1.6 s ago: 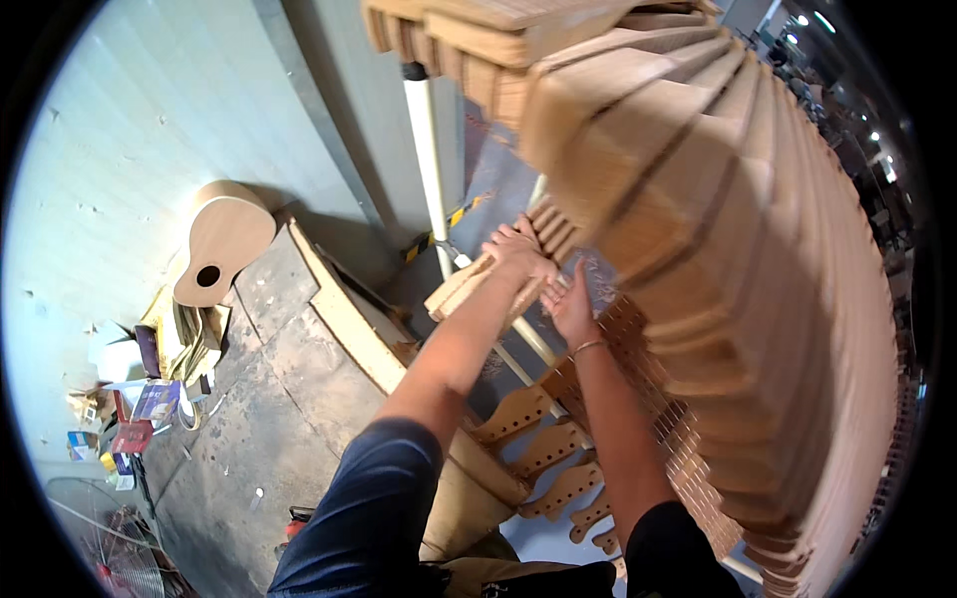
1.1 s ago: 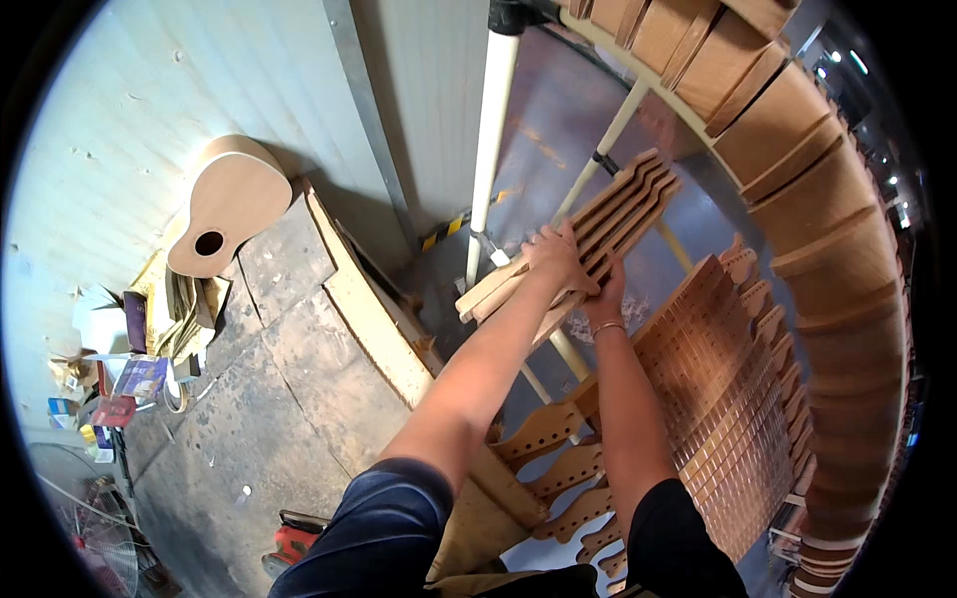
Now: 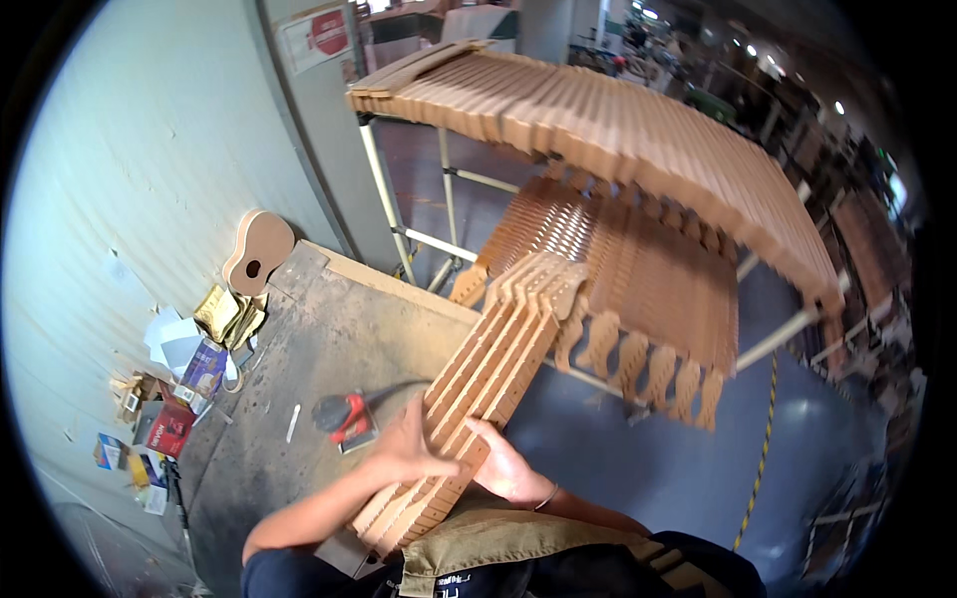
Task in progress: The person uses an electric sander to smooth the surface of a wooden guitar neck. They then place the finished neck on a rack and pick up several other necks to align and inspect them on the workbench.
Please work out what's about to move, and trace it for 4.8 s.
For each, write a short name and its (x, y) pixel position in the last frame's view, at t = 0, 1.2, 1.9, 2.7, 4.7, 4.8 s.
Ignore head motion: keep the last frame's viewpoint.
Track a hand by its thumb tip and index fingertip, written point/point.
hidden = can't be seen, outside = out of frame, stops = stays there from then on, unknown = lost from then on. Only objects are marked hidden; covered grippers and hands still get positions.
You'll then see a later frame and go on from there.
maple guitar neck 1: (487, 419) (252, 546) (248, 538) (262, 536) (302, 569) (297, 566)
maple guitar neck 2: (476, 408) (234, 542) (230, 530) stops
maple guitar neck 3: (464, 399) (225, 537) (220, 521) stops
maple guitar neck 4: (453, 392) (220, 531) (215, 514) stops
maple guitar neck 5: (443, 384) (214, 526) (208, 506) (202, 512) stops
left hand: (459, 469)/(417, 391) (248, 580)/(225, 537) (248, 562)/(225, 535) (259, 538)/(251, 533) (289, 532)/(301, 537) (289, 533)/(301, 538)
right hand: (467, 417)/(447, 408) (242, 561)/(237, 554) (267, 544)/(274, 544) (225, 409)/(222, 407) (335, 493)/(324, 511) (335, 493)/(323, 510)

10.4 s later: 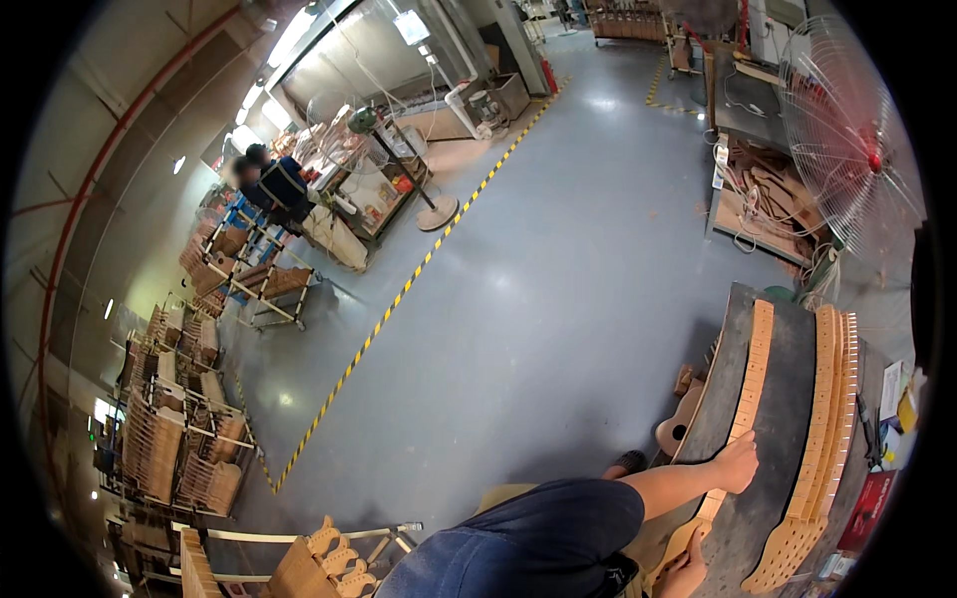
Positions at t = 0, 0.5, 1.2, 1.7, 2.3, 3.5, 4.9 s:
maple guitar neck 1: (740, 434) (731, 431) (726, 437) (724, 439) (724, 443) (765, 455) (707, 424)
maple guitar neck 2: (815, 438) (815, 438) (815, 438) (815, 438) (815, 438) (799, 463) (779, 451)
thin metal scraper blade: hidden hidden (682, 535) (684, 529) (672, 553) (697, 588) (668, 523)
left hand: (746, 475)/(737, 474) (734, 477)/(728, 472) (742, 463)/(727, 459) (740, 463)/(723, 458) (742, 461)/(725, 456) (786, 450)/(811, 441) (726, 465)/(710, 457)
right hand: (691, 544)/(701, 527) (672, 559)/(692, 534) (663, 547)/(689, 521) (662, 548)/(688, 523) (646, 573)/(677, 549) outside/(704, 590) (662, 525)/(676, 509)

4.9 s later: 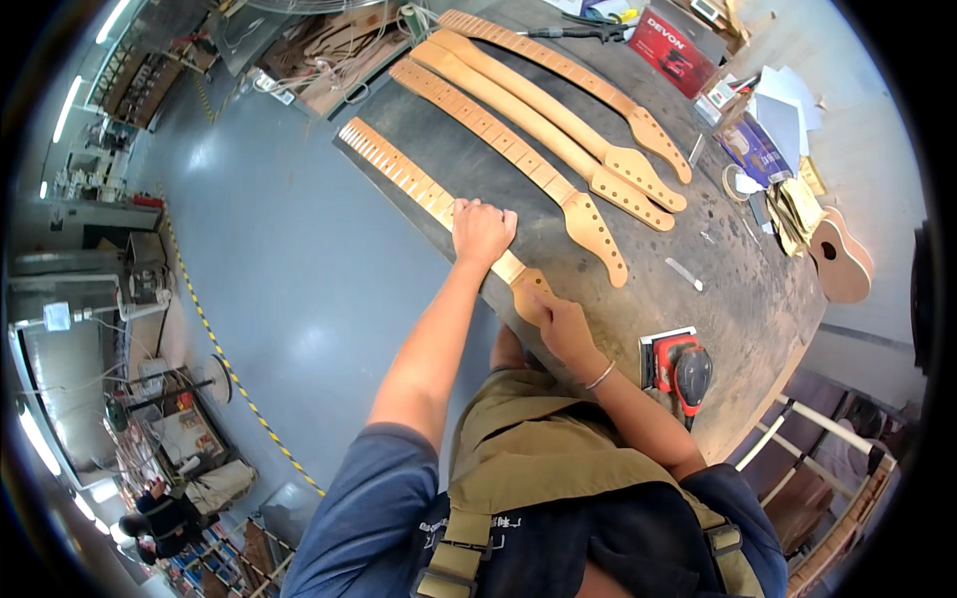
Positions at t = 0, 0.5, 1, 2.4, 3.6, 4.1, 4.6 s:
maple guitar neck 1: (456, 220) (455, 221) (455, 223) (484, 207) (480, 202) (466, 208) (458, 218)
left hand: (507, 213)/(493, 227) (501, 214)/(488, 231) (500, 217)/(488, 232) (528, 223)/(518, 231) (526, 210)/(515, 216) (512, 215)/(505, 222) (500, 212)/(489, 227)
right hand: (539, 303)/(527, 283) (535, 300)/(525, 282) (534, 302)/(524, 284) (559, 308)/(541, 282) (559, 295)/(541, 269) (555, 302)/(532, 271) (548, 312)/(525, 282)

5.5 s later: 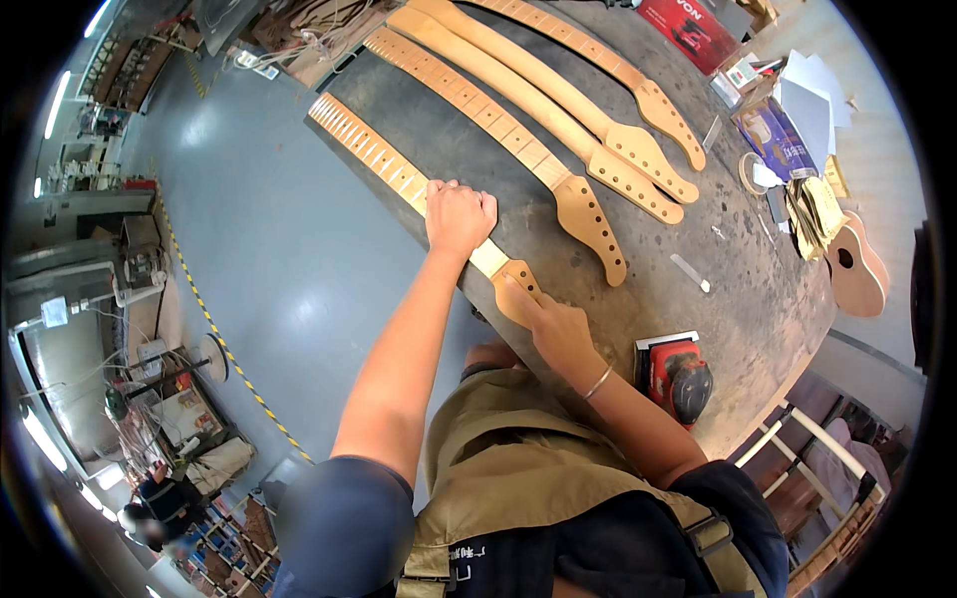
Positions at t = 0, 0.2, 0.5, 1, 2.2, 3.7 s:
thin metal scraper blade: (513, 284) (543, 297) (516, 288) (518, 291) (507, 285) (510, 290)
right hand: (534, 316)/(512, 283) (556, 329)/(539, 295) (530, 318)/(511, 287) (528, 310)/(512, 281) (521, 321)/(508, 286) (522, 320)/(507, 288)

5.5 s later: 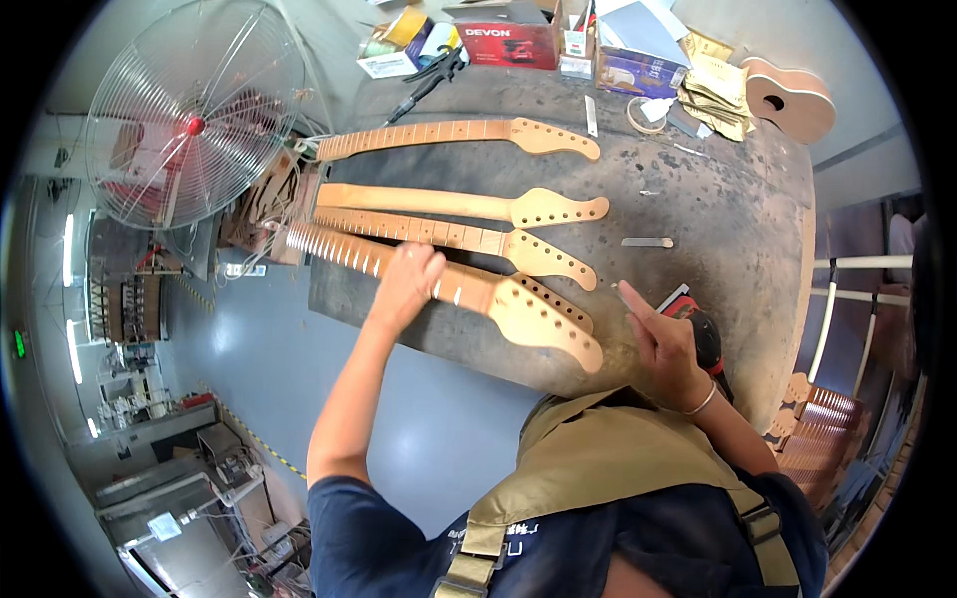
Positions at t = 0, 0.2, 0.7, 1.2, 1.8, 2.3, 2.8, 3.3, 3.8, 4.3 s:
maple guitar neck 4: (437, 278) (443, 341) (448, 332) (449, 324) (455, 296) (445, 296) (447, 295) (449, 293) stops
thin metal scraper blade: (621, 290) (571, 325) (531, 353) (539, 351) hidden hidden hidden hidden hidden hidden
left hand: (430, 272)/(431, 267) (447, 334)/(451, 330) (460, 330)/(466, 320) (460, 285)/(461, 303) (473, 269)/(475, 276) (460, 267)/(465, 278) (463, 267)/(465, 276) (466, 267)/(469, 277) stops
right hand: (634, 322)/(623, 286) (591, 346)/(573, 320) (552, 366)/(528, 353) (585, 380)/(538, 350) (566, 341)/(540, 331) (558, 335)/(534, 324) (561, 333)/(535, 323) (563, 336)/(537, 325) (560, 334)/(535, 325) (561, 327)/(538, 318)

